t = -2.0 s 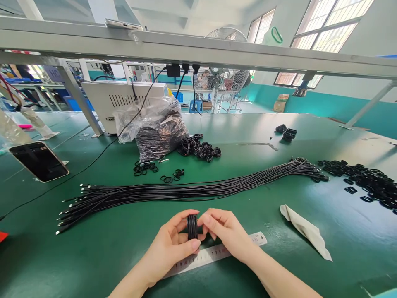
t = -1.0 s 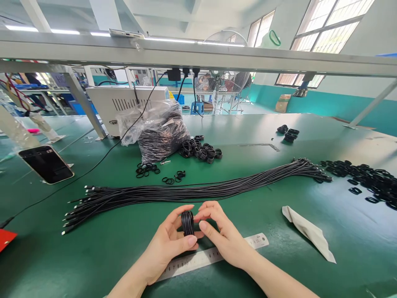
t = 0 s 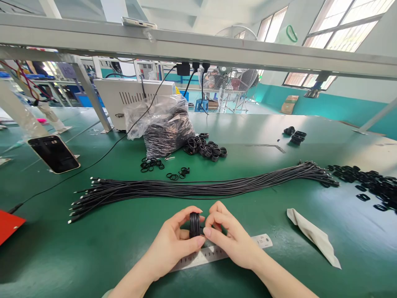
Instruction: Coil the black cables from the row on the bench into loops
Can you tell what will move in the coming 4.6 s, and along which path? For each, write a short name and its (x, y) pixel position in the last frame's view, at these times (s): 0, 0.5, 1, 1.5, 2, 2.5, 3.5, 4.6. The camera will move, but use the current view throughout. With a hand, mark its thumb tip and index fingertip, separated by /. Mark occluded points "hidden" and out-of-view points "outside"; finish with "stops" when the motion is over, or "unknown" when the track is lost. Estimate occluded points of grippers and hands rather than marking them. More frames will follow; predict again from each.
black cable: (195, 225) (193, 224) (196, 225) (193, 225) (189, 221) (191, 231) (189, 229) (183, 230)
white cloth: (313, 235) (313, 235) (313, 235) (313, 235) (297, 216) (206, 232) (238, 245) (310, 233)
left hand: (206, 237)/(201, 211) (196, 221)/(198, 205) (191, 208)/(198, 201) (192, 211)/(196, 203) (186, 204)/(191, 201) (190, 208)/(193, 211) (184, 208)/(195, 206) (176, 209)/(192, 205)
right hand: (205, 227)/(210, 236) (197, 250)/(198, 203) (195, 236)/(193, 206) (193, 244)/(190, 205) (292, 210)/(295, 211) (210, 226)/(202, 223) (257, 249)/(236, 236) (195, 224)/(185, 209)

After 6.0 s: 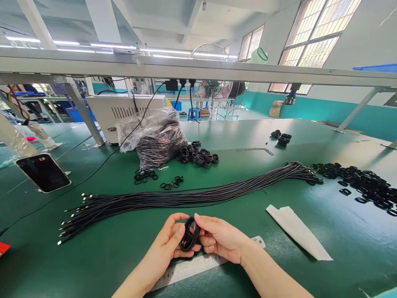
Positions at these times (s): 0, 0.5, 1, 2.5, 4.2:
black cable: (190, 234) (189, 231) (186, 226) hidden hidden
left hand: (186, 222)/(189, 215) (195, 238)/(192, 217) (191, 229)/(189, 210) (140, 203)/(145, 222) outside/(198, 260)
right hand: (197, 212)/(202, 228) (195, 213)/(198, 231) (190, 217)/(193, 223) (191, 206)/(189, 207) (176, 280)/(168, 273)

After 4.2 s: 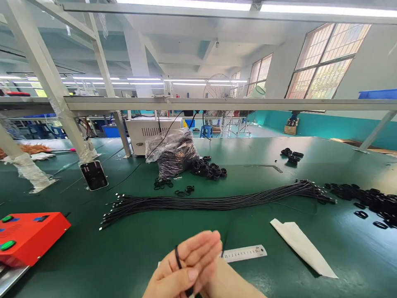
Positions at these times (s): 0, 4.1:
black cable: (181, 265) (169, 276)
left hand: (198, 269)/(205, 235) (187, 269)/(204, 254)
right hand: (188, 264)/(181, 258) (176, 258)/(174, 269)

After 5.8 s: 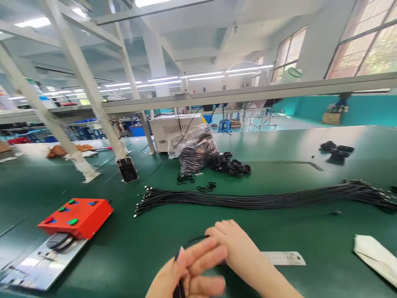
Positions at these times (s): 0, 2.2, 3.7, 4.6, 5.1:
black cable: (181, 269) (205, 279) (202, 235) (214, 231) (217, 230)
left hand: (180, 239)/(200, 233) (216, 262)/(235, 273) (210, 220)/(215, 248) (225, 230)/(229, 221) (224, 229)/(233, 232)
right hand: (214, 236)/(207, 235) (217, 244)/(216, 251) (218, 212)/(206, 223) (211, 254)/(208, 241) (216, 250)/(217, 238)

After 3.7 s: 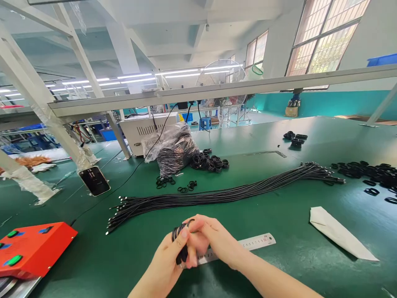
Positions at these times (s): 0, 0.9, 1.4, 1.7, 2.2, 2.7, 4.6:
black cable: (180, 243) (195, 235) (198, 233) (198, 232) (198, 233) (190, 246) hidden
left hand: (189, 224)/(194, 253) (205, 231)/(209, 221) (204, 231)/(213, 232) (199, 221)/(207, 237) (205, 227)/(212, 232) (194, 239)/(189, 263) unknown
right hand: (195, 215)/(185, 229) (193, 260)/(190, 246) (198, 254)/(198, 241) (195, 250)/(204, 236) (196, 254)/(197, 238) (200, 224)/(195, 237) unknown

